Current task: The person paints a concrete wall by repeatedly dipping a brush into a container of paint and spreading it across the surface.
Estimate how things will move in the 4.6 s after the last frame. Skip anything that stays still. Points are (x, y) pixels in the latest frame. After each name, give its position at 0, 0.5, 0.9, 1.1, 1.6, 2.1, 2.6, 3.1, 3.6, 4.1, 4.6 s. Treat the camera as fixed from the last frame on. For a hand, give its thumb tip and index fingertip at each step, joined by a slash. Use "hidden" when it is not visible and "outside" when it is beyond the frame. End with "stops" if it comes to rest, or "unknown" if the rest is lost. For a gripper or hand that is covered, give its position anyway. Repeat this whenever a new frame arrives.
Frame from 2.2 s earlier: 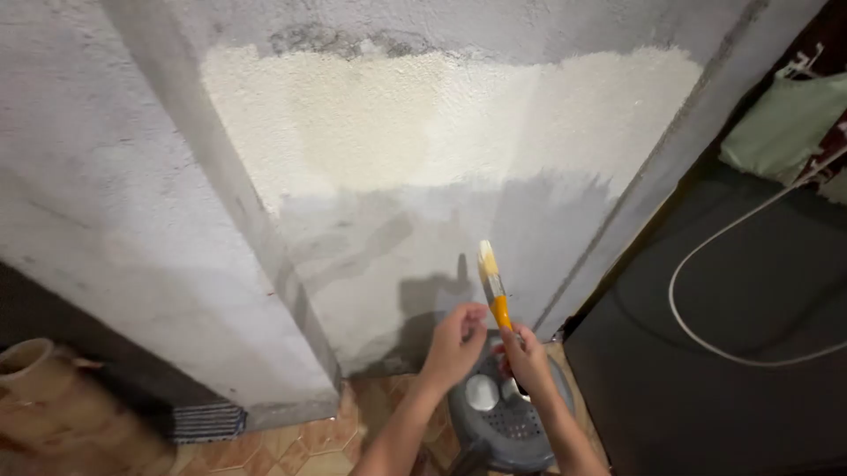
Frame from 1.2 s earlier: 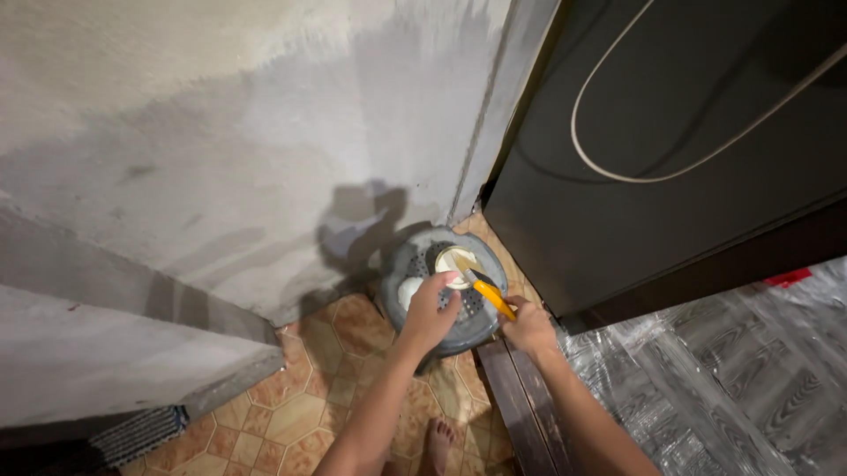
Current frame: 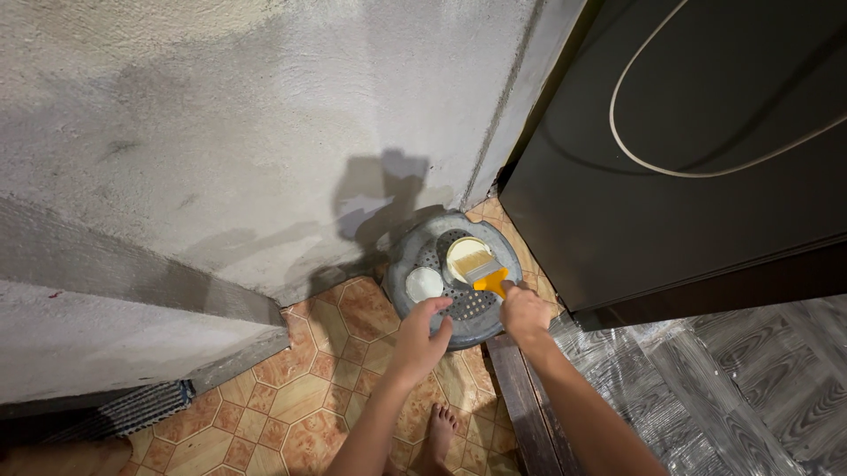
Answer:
yellow-handled paintbrush: (492, 280) (504, 294) (496, 300) (494, 285) (506, 117) (473, 59) (525, 45) (529, 55) (522, 52) (528, 37) (505, 97)
left hand: (448, 318)/(449, 301) (452, 318)/(453, 300) (456, 314)/(456, 297) (457, 299)/(456, 283) (452, 161)/(443, 128) (414, 117)/(412, 92) (448, 108)/(448, 88) (471, 92)/(468, 78) stops
right hand: (513, 300)/(506, 289) (520, 315)/(514, 307) (521, 323)/(508, 326) (518, 309)/(507, 314) (517, 153)/(509, 136) (475, 101)/(490, 67) (530, 82)/(541, 53) (533, 86)/(545, 60) (522, 83)/(529, 72) (526, 56)/(521, 60) (505, 109)/(512, 108)

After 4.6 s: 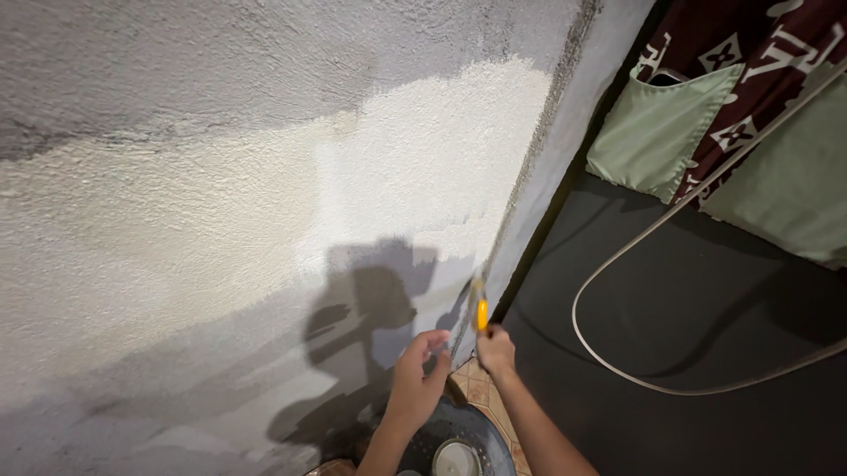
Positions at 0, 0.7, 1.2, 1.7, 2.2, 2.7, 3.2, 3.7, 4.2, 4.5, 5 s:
yellow-handled paintbrush: (482, 309) (479, 288) (472, 288) (499, 261) (459, 326) (441, 310) (463, 273) (412, 347) (408, 274) (396, 348) (419, 280)
left hand: (446, 353)/(443, 334) (442, 341)/(441, 324) (447, 323)/(444, 306) (452, 313)/(449, 293) (426, 294)/(423, 272) (416, 292)/(412, 271) (399, 316)/(398, 303) (350, 318)/(348, 303) (335, 324)/(336, 310) (324, 326)/(327, 311) (336, 332)/(338, 319)
right hand: (482, 324)/(489, 318) (485, 314)/(496, 291) (486, 315)/(492, 291) (514, 300)/(518, 268) (471, 346)/(475, 326) (453, 345)/(454, 315) (470, 316)/(475, 285) (423, 369)/(425, 343) (414, 318)/(429, 288) (404, 376)/(411, 352) (424, 325)/(436, 293)

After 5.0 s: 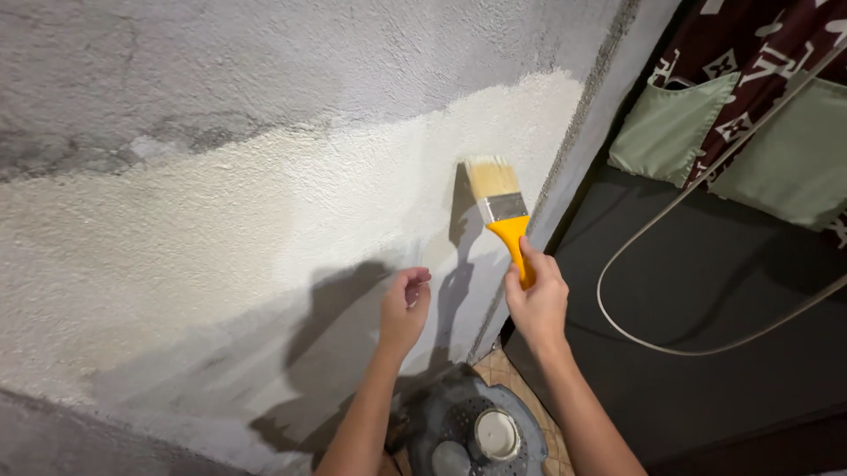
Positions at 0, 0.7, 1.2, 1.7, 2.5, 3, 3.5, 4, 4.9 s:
yellow-handled paintbrush: (508, 229) (499, 248) (476, 272) (448, 325) (442, 325) (476, 281) (436, 333) (444, 319) (423, 299)
left hand: (425, 286)/(425, 275) (428, 286)/(430, 275) (433, 290)/(434, 277) (418, 302)/(421, 293) (387, 312)/(389, 302) (390, 324)/(393, 311) stops
right hand: (515, 267)/(524, 239) (508, 281)/(508, 260) (488, 291)/(480, 284) (463, 337)/(459, 324) (455, 348)/(451, 328) (470, 316)/(485, 296) (445, 352)/(449, 335) (446, 330)/(449, 324) (431, 332)/(437, 316)

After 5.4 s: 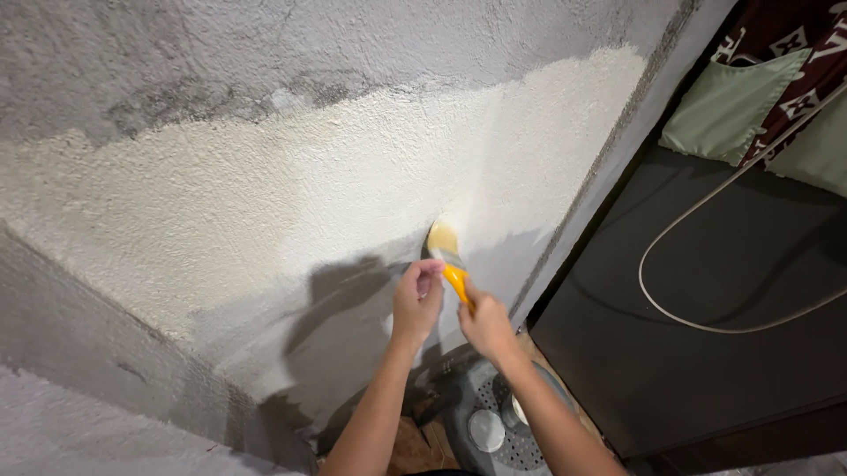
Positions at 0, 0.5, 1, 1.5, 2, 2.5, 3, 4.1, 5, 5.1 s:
yellow-handled paintbrush: (454, 275) (471, 276) (458, 268) (465, 296) (462, 247) (481, 227) (498, 261) (492, 238) (488, 246) (506, 231)
left hand: (438, 274)/(440, 266) (422, 274)/(426, 266) (425, 275)/(428, 269) (419, 271)/(422, 265) (420, 271)/(424, 265) (420, 270)/(424, 264) (424, 270)/(427, 264) (444, 275)/(447, 271) stops
right hand: (468, 298)/(470, 278) (486, 301)/(485, 273) (468, 301)/(468, 272) (474, 311)/(464, 304) (473, 279)/(470, 256) (487, 266)/(488, 240) (496, 298)/(502, 267) (506, 272)/(503, 245) (504, 280)/(497, 250) (514, 269)/(515, 236)

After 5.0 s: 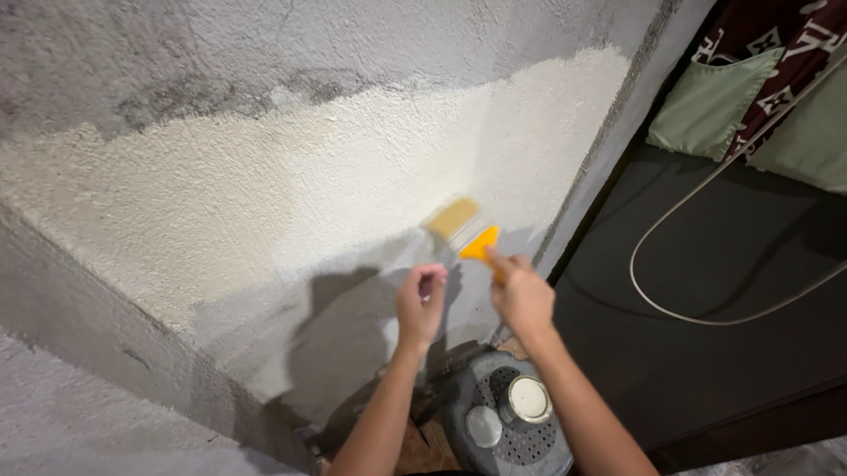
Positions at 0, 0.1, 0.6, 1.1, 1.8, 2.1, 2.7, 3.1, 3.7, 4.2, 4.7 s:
yellow-handled paintbrush: (480, 246) (498, 230) (468, 255) (462, 262) (471, 241) (483, 233) (474, 251) (464, 255) (438, 268) (443, 271) (501, 207)
left hand: (440, 278)/(441, 271) (440, 278)/(441, 272) (434, 274)/(437, 268) (441, 272)/(443, 268) (436, 277)/(438, 271) (436, 276)/(439, 271) (432, 271)/(436, 266) (428, 267)/(431, 263) (412, 278)/(415, 274) (425, 279)/(429, 274) (417, 274)/(421, 268)
right hand: (497, 279)/(490, 249) (507, 268)/(507, 235) (494, 281)/(472, 261) (487, 293)/(466, 271) (488, 280)/(477, 250) (505, 272)/(489, 245) (494, 283)/(486, 254) (485, 287)/(481, 263) (457, 297)/(454, 274) (451, 300)/(449, 278) (504, 244)/(516, 215)

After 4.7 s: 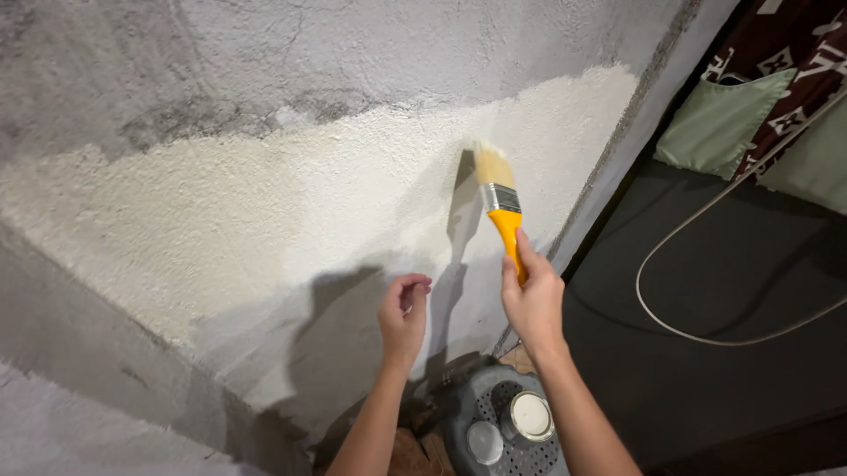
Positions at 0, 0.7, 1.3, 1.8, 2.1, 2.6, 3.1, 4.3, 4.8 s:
yellow-handled paintbrush: (506, 222) (551, 217) (600, 190) (578, 246) (619, 188) (600, 208) (599, 198) (587, 238) (585, 220)
left hand: (420, 286)/(424, 280) (466, 276)/(467, 268) (523, 247)/(523, 240) (543, 237)/(541, 231) (547, 237)/(547, 230) (543, 239)/(543, 233) (542, 243)/(543, 236) (543, 246)/(543, 240) (553, 241)/(553, 235)
right hand: (508, 260)/(521, 230) (551, 251)/(564, 228) (610, 221)/(616, 196) (591, 261)/(588, 247) (623, 217)/(628, 196) (604, 236)/(600, 222) (612, 219)/(600, 207) (591, 255)/(582, 252) (590, 232)/(587, 226)

